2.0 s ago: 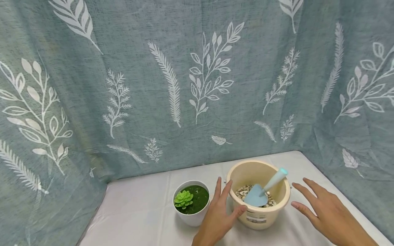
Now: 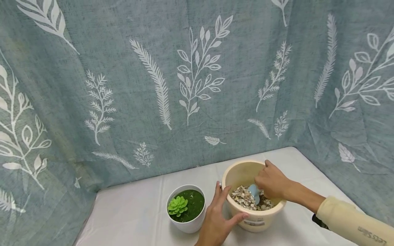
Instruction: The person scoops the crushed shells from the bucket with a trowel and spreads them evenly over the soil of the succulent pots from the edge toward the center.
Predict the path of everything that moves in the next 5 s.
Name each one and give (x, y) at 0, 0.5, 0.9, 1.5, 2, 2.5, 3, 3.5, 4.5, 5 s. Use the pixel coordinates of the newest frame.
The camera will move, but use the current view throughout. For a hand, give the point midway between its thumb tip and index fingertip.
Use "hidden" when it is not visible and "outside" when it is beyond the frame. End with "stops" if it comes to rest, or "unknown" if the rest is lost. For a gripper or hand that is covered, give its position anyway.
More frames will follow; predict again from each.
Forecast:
light blue trowel: (255, 191) (254, 190) (254, 187) (265, 178) (262, 173) (220, 173) (204, 176) (195, 183) (194, 186) (202, 189)
left hand: (230, 195) (231, 196) (230, 195) (229, 195) (228, 193) (182, 195) (170, 204) stops
right hand: (256, 183) (257, 182) (256, 181) (267, 174) (266, 169) (223, 169) (207, 170) (196, 178) (200, 180) (208, 184)

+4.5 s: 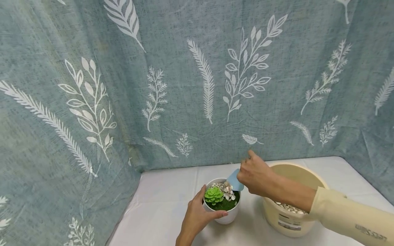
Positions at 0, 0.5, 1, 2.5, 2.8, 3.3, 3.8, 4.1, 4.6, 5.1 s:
light blue trowel: (235, 180) (243, 183) (267, 171) (296, 189) (299, 195) (293, 197) (293, 192) (295, 186) (306, 183) (305, 178)
left hand: (206, 194) (207, 194) (207, 193) (269, 199) stops
right hand: (240, 175) (249, 179) (275, 168) (293, 182) (294, 185) (291, 195) (287, 190) (291, 186) (305, 184) (306, 179)

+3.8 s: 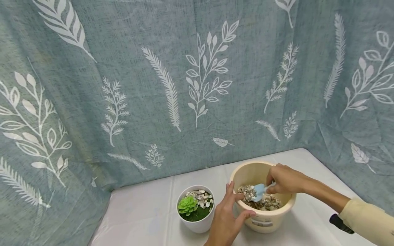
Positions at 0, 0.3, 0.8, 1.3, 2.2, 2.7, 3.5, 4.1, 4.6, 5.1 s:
light blue trowel: (261, 190) (262, 185) (271, 181) (268, 177) (222, 185) (217, 189) (217, 189) (217, 191) (218, 192) (226, 181)
left hand: (239, 201) (239, 202) (240, 202) (238, 200) (180, 206) stops
right hand: (256, 189) (258, 185) (269, 182) (269, 177) (220, 184) (214, 188) (215, 187) (216, 189) (217, 186) (227, 182)

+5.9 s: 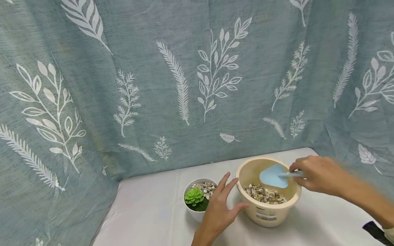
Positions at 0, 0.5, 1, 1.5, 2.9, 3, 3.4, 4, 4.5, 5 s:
light blue trowel: (280, 176) (269, 185) (265, 190) (263, 188) (279, 179) (281, 177) (270, 171) (233, 180) (220, 195) (215, 197)
left hand: (234, 189) (240, 193) (240, 192) (240, 193) (239, 192) (240, 193) (237, 196) (187, 194) (186, 196) (186, 197)
right hand: (281, 176) (268, 180) (266, 182) (265, 183) (281, 177) (284, 177) (274, 171) (238, 178) (222, 191) (215, 191)

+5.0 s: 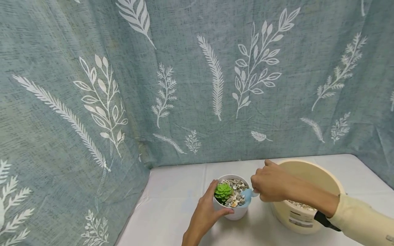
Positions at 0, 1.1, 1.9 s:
light blue trowel: (248, 195) (250, 192) (295, 161)
right hand: (249, 189) (251, 181) (300, 161)

